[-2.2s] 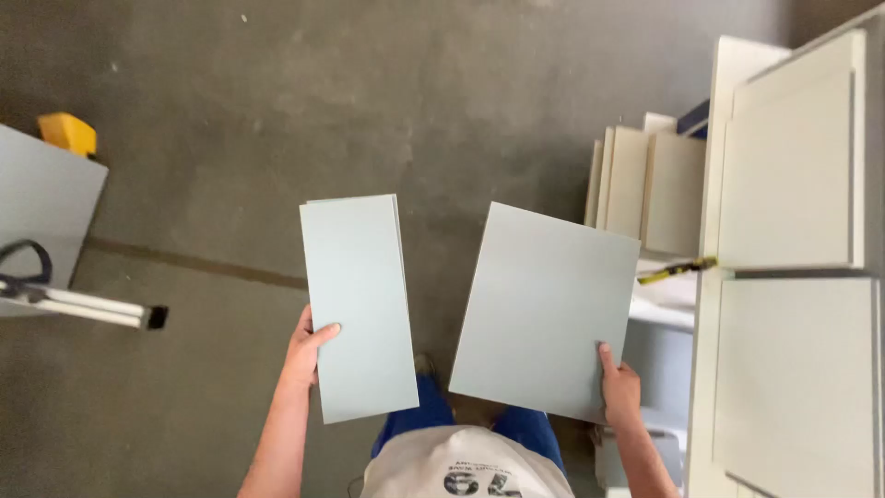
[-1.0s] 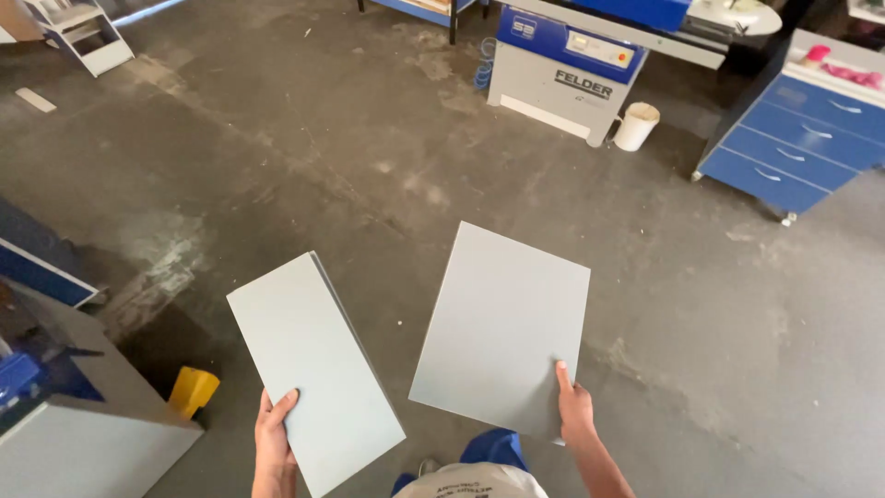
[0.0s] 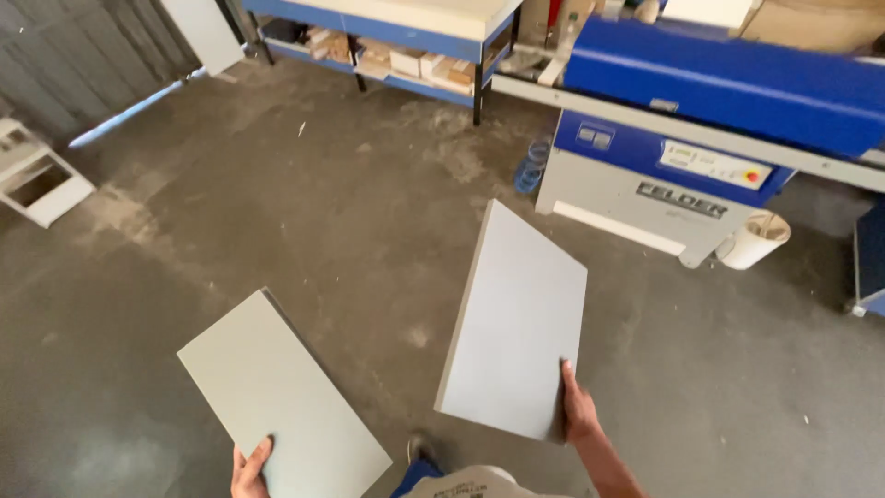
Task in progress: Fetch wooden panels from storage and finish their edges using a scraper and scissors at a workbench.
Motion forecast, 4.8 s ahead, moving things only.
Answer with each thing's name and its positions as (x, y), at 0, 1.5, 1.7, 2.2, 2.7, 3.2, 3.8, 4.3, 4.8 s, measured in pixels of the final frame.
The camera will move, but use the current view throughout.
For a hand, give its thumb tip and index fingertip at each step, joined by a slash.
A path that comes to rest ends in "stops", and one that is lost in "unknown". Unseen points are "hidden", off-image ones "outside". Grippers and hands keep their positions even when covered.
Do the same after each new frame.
large square gray panel: (514, 325) (503, 32) (512, 21) outside (489, 2) (476, 12) (475, 20) (476, 22) (473, 8)
narrow gray panel: (282, 404) outside outside outside outside outside outside stops
left hand: (266, 441)/(253, 423) outside outside outside outside outside outside outside outside
right hand: (566, 363)/(560, 387) (481, 49)/(477, 54) (483, 39)/(477, 42) (479, 8)/(472, 7) outside/(464, 8) outside/(484, 8) (485, 6)/(488, 20) (487, 9)/(494, 21) outside

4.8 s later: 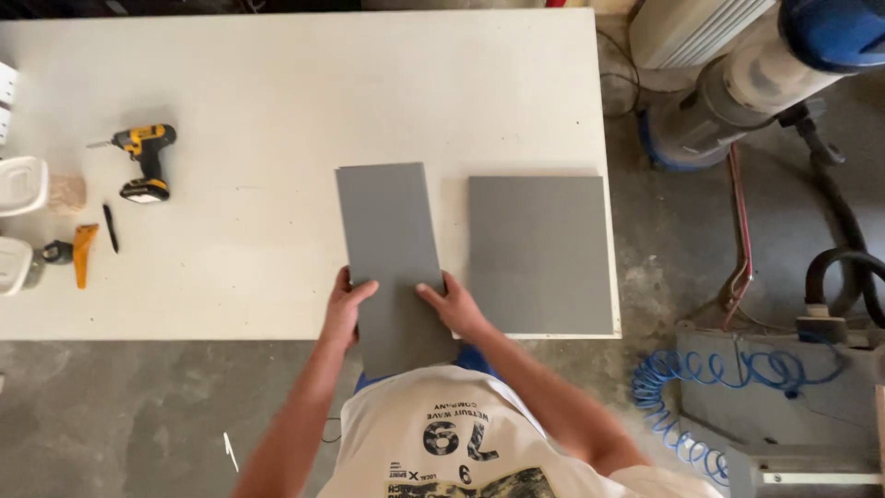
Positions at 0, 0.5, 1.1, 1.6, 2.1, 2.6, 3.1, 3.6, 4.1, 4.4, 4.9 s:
narrow gray panel: (394, 266) (305, 261) (299, 260) (294, 243) (246, 236) (255, 248) (289, 253) (302, 252) (331, 255) stops
narrow gray panel: hidden hidden (413, 233) (420, 253) (423, 254) (414, 254) stops
left hand: (389, 282)/(361, 261) (329, 265)/(322, 244) (324, 278)/(313, 245) (297, 257)/(292, 234) (248, 257)/(245, 237) (268, 255)/(263, 236) (300, 255)/(294, 245) (306, 263)/(299, 258) (362, 288)/(354, 289) (442, 497)/(454, 487) (417, 368)/(428, 396)
right hand: (413, 286)/(428, 273) (383, 273)/(386, 280) (400, 263)/(387, 277) (432, 256)/(439, 268) (429, 255)/(442, 269) (377, 274)/(381, 273) (348, 305)/(366, 281) (343, 303)/(353, 284) (437, 376)/(436, 373) outside/(449, 479) (367, 430)/(391, 409)

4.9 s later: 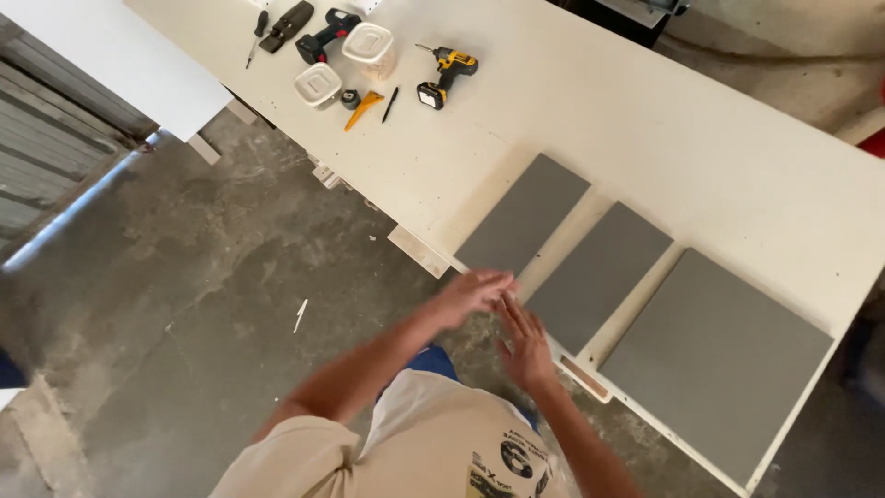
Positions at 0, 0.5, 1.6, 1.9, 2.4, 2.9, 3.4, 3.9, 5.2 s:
yellow scraper: (364, 108) (364, 108) (556, 175) (555, 156) (531, 130) (485, 108) (447, 78) (418, 62) (537, 123)
left hand: (497, 261)/(515, 278) (159, 307)/(149, 311) (431, 182)/(436, 171) (420, 154)/(429, 134) (419, 155)/(429, 136) (415, 149)/(421, 126) (402, 139)/(402, 116) (401, 139)/(398, 119) (430, 161)/(423, 170)
right hand: (493, 342)/(499, 310) (478, 305)/(489, 313) (507, 243)/(513, 221) (506, 239)/(509, 219) (489, 223)/(494, 204) (462, 195)/(467, 176) (437, 164)/(442, 144) (410, 134)/(416, 119) (474, 233)/(486, 218)

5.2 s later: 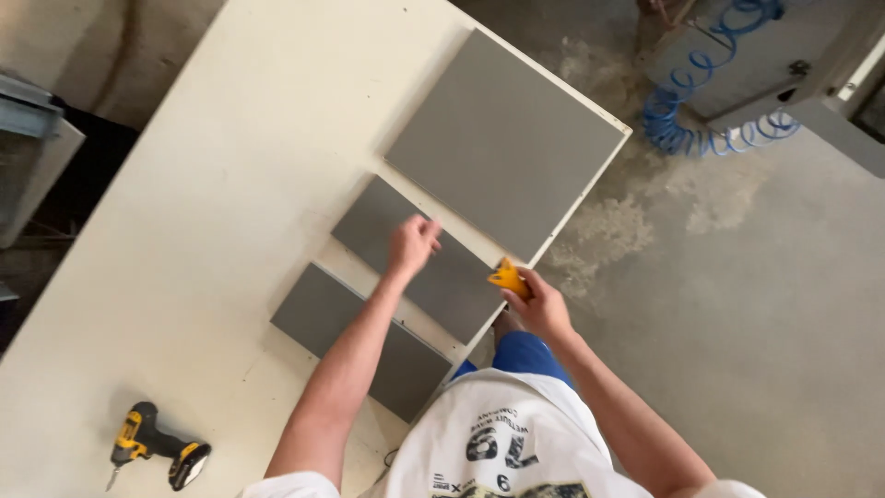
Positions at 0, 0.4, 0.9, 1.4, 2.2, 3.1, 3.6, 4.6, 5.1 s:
yellow scraper: (509, 279) (548, 275) (558, 270) (518, 286) (513, 286) (544, 251) (578, 208) (621, 167) (599, 225)
left hand: (438, 222)/(434, 232) (396, 162)/(386, 160) (352, 150)/(352, 157) (483, 188)/(469, 155) (486, 196)/(468, 155) (487, 197)/(470, 155) (487, 199)/(470, 156) (488, 199)/(471, 158) (596, 214)/(588, 223)
right hand: (505, 291)/(515, 269) (540, 287)/(551, 272) (558, 282)/(554, 288) (520, 284)/(516, 283) (516, 283)/(511, 283) (548, 242)/(543, 244) (583, 199)/(576, 203) (624, 162)/(619, 163) (609, 235)/(603, 227)

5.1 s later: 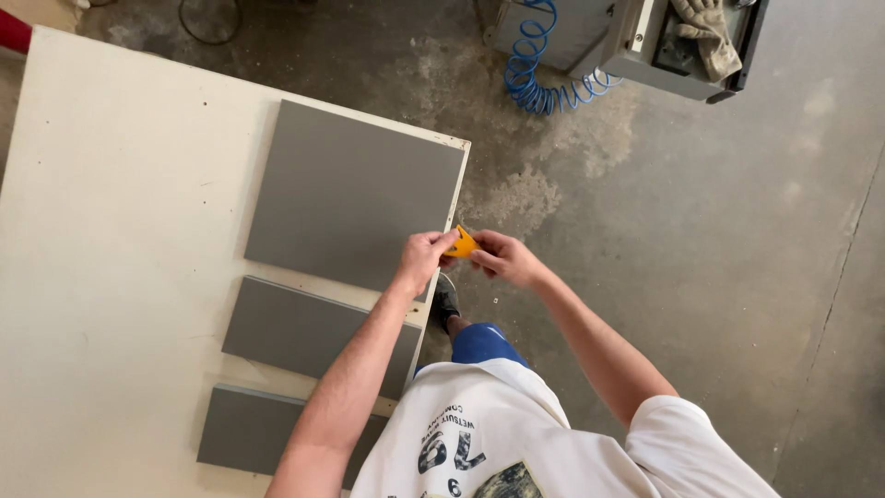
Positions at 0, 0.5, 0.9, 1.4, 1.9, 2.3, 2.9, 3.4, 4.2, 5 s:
yellow scraper: (463, 245) (477, 166) (462, 155) (365, 128) (283, 100) (257, 117) (230, 220) (210, 260) (433, 186) (491, 166)
left hand: (458, 235)/(456, 244) (478, 279)/(460, 285) (354, 261)/(333, 248) (356, 268)/(327, 255) (355, 265)/(328, 252) (354, 265)/(328, 250) (357, 262)/(331, 248) (356, 262)/(330, 248) (405, 172)/(381, 139) (455, 168)/(429, 131)
right hand: (471, 254)/(466, 247) (478, 176)/(479, 157) (467, 162)/(467, 146) (384, 128)/(380, 115) (311, 98)/(303, 84) (284, 110)/(275, 102) (258, 200)/(251, 202) (245, 235)/(234, 234) (442, 169)/(439, 182) (503, 152)/(490, 164)

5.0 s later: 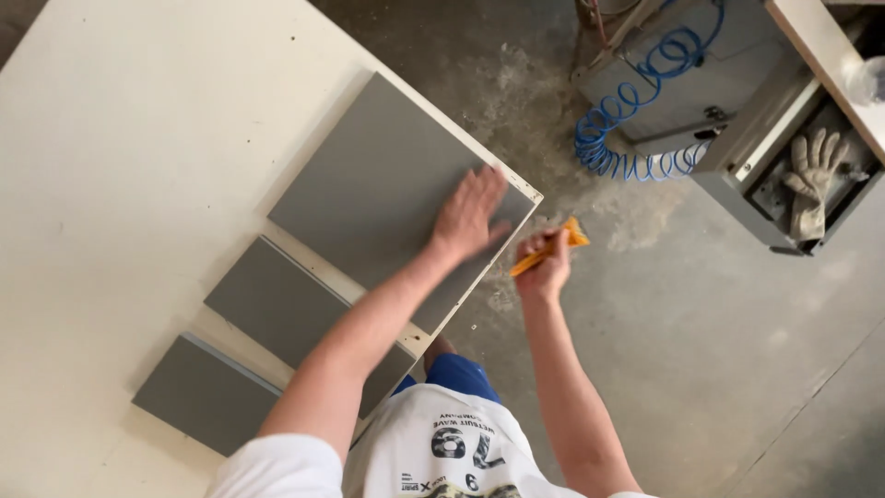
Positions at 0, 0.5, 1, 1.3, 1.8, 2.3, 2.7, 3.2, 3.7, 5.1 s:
yellow scraper: (552, 246) (509, 325) (421, 456) outside (330, 475) (127, 464) (112, 467) (133, 481) stops
blue coiled air hose: (602, 138) (602, 138) (602, 138) (602, 138) (602, 138) (602, 138) (602, 138) (602, 138) (602, 138) (606, 253)
left hand: (509, 222)/(501, 177) (423, 365)/(428, 333) (402, 454)/(399, 439) (339, 492)/outside (319, 456)/(323, 442) (122, 435)/(121, 437) (128, 449)/(97, 460) (282, 396)/(275, 405) (456, 270)/(445, 247) (636, 237)/(639, 242)
right hand: (562, 228)/(545, 234) (506, 324)/(504, 310) (409, 462)/(421, 431) outside/(389, 485) (334, 489)/(342, 456) (507, 273)/(521, 268) (458, 345)/(457, 359) (484, 367)/(480, 378) (648, 163)/(642, 157) (653, 357)/(635, 354)

